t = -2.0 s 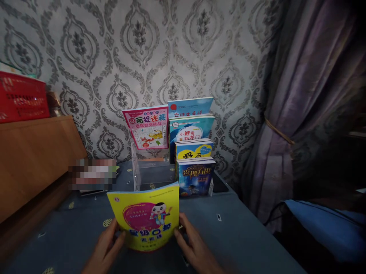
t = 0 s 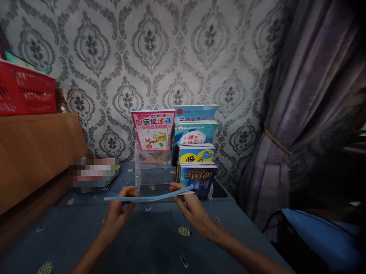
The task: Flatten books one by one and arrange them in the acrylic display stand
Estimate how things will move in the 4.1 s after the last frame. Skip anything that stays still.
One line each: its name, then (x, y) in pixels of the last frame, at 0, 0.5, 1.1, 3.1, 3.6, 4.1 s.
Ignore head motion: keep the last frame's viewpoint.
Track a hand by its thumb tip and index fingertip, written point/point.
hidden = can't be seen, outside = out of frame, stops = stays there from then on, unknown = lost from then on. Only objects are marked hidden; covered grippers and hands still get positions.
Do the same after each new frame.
yellow cartoon-cover workbook: (152, 199) (139, 127) (142, 119) (152, 126) (153, 127) hidden
left hand: (137, 199)/(136, 190) (130, 135)/(129, 135) (135, 127)/(132, 127) unknown
right hand: (176, 197)/(169, 185) (169, 130)/(163, 130) (168, 123)/(162, 122) (175, 108)/(168, 103) (175, 108)/(168, 104) (180, 126)/(171, 121)

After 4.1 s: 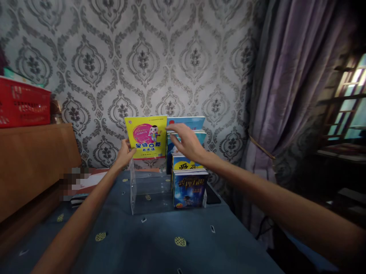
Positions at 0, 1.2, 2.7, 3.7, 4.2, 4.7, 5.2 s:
reddish-brown book with pale text panel: (89, 180) (88, 184) (104, 241) outside outside (156, 263) (156, 261)
right hand: (171, 137)/(163, 132) (167, 245)/(160, 249) (168, 247)/(160, 250) (168, 249)/(159, 251) (172, 240)/(162, 239) (177, 238)/(168, 237) (179, 251)/(170, 250)

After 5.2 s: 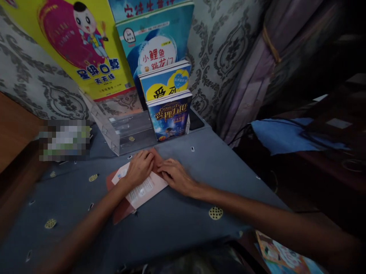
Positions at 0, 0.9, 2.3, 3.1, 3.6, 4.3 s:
left hand: (151, 159)/(153, 160) (154, 159)/(157, 157) (171, 183)/(170, 176) (167, 180)/(170, 177) (168, 181)/(169, 178) (170, 183)/(168, 177)
right hand: (162, 171)/(155, 172) (161, 154)/(151, 153) (182, 170)/(168, 171) (180, 169)/(168, 170) (179, 170)/(169, 170) (179, 175)/(169, 177)

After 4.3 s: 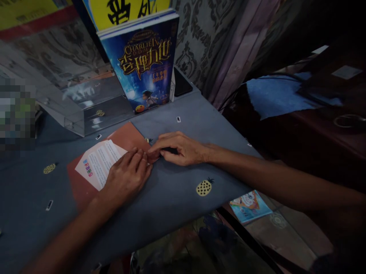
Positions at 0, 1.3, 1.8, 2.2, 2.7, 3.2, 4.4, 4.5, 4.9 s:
reddish-brown book with pale text panel: (109, 166) (123, 177) (125, 177) (127, 164) (121, 162) (122, 162) (122, 159) stops
left hand: (150, 162)/(147, 156) (116, 153)/(109, 151) (127, 152)/(130, 136) (121, 144)/(118, 132) (116, 140)/(115, 130) (126, 140)/(138, 128) (154, 187)/(155, 163) (153, 187)/(154, 166) (150, 184)/(152, 176)
right hand: (161, 152)/(148, 157) (158, 140)/(152, 142) (156, 141)/(149, 142) (142, 134)/(133, 132) (138, 126)/(129, 124) (140, 123)/(129, 120) (152, 146)/(138, 147) (156, 154)/(141, 158) (157, 161)/(143, 165)

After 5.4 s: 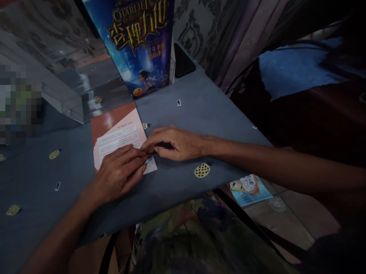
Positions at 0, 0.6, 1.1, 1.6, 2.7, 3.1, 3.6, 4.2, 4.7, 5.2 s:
reddish-brown book with pale text panel: (121, 142) (121, 143) (120, 144) (118, 148) (119, 155) (121, 157) (117, 153) (113, 152) stops
left hand: (144, 165)/(153, 161) (144, 166)/(154, 162) (148, 170)/(150, 164) (121, 142)/(124, 129) (105, 136)/(99, 147) (106, 146)/(99, 157) (109, 139)/(99, 138) (130, 142)/(137, 128) (140, 136)/(152, 124) (139, 161)/(161, 148)
right hand: (155, 148)/(142, 153) (155, 150)/(143, 155) (157, 155)/(144, 158) (153, 176)/(150, 174) (156, 148)/(152, 153) (156, 134)/(151, 140) (153, 124)/(145, 130) (160, 119)/(139, 115) (163, 119)/(140, 113) (161, 120)/(144, 119)

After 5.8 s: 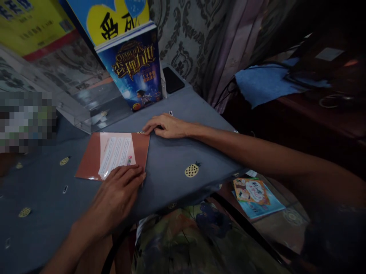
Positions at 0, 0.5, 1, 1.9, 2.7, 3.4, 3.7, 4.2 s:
reddish-brown book with pale text panel: (115, 155) (110, 161) (111, 160) (110, 166) (115, 167) (119, 167) (118, 166) (114, 166)
left hand: (135, 184)/(149, 177) (142, 161)/(134, 160) (140, 158)/(137, 163) (128, 155)/(128, 148) (108, 147)/(106, 136) (92, 146)/(100, 137) (99, 152)/(97, 138) (122, 169)/(108, 144)
right hand: (157, 131)/(141, 133) (156, 142)/(140, 146) (155, 140)/(138, 143) (145, 151)/(145, 155) (138, 156)/(127, 154) (103, 153)/(97, 145) (102, 152)/(95, 143) (106, 153)/(96, 143)

